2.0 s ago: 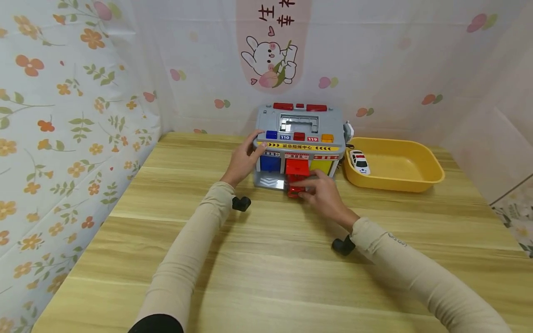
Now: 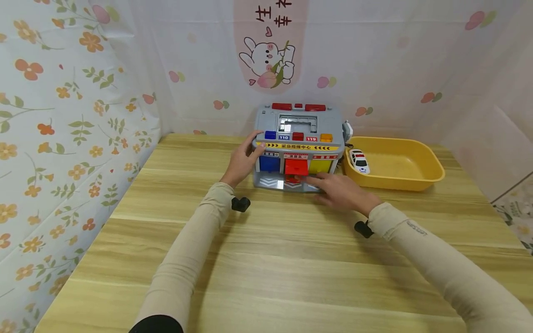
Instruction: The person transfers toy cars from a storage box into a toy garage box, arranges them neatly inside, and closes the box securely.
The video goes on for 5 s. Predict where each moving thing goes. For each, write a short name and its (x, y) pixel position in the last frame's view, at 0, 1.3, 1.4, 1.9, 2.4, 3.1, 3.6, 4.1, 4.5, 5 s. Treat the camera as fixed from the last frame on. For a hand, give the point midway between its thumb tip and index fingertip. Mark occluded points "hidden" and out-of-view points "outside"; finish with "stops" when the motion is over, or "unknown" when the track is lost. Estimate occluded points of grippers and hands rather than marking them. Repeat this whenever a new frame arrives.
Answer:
right hand: (311, 190) (321, 173) (318, 170) (300, 155) (296, 157) (296, 153) (295, 153) (298, 158) (307, 152) (364, 138)

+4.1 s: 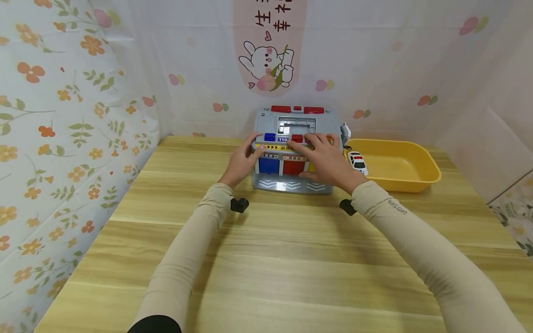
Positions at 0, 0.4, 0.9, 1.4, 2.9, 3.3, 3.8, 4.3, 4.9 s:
white toy police car: (357, 163) (357, 163) (357, 163) (356, 161) (363, 158) (367, 156) (364, 160) (351, 175) (311, 189)
right hand: (297, 160) (306, 154) (362, 140) (359, 164) (361, 164) (363, 163) (362, 169) (350, 186) (312, 200)

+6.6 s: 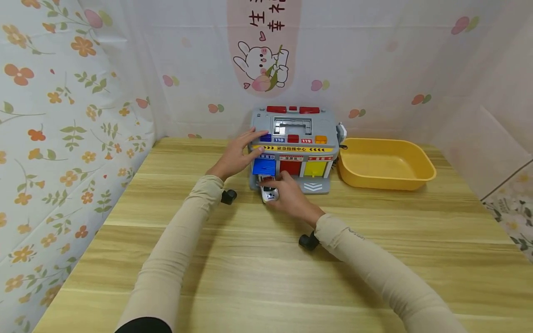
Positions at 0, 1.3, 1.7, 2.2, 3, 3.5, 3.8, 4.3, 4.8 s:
right hand: (265, 194) (272, 198) (275, 198) (273, 197) (299, 176) (320, 144) (318, 147) (322, 149) (324, 150)

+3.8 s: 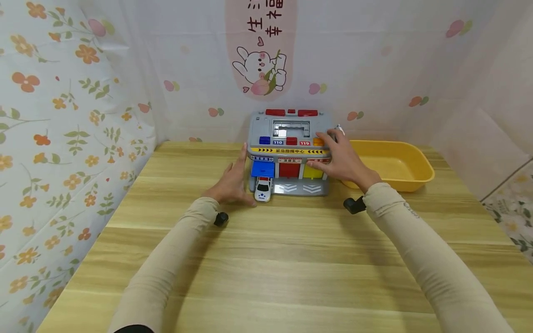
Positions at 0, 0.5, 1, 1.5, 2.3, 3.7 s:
left hand: (255, 174) (259, 170) (261, 164) (262, 158) (249, 151) (265, 154)

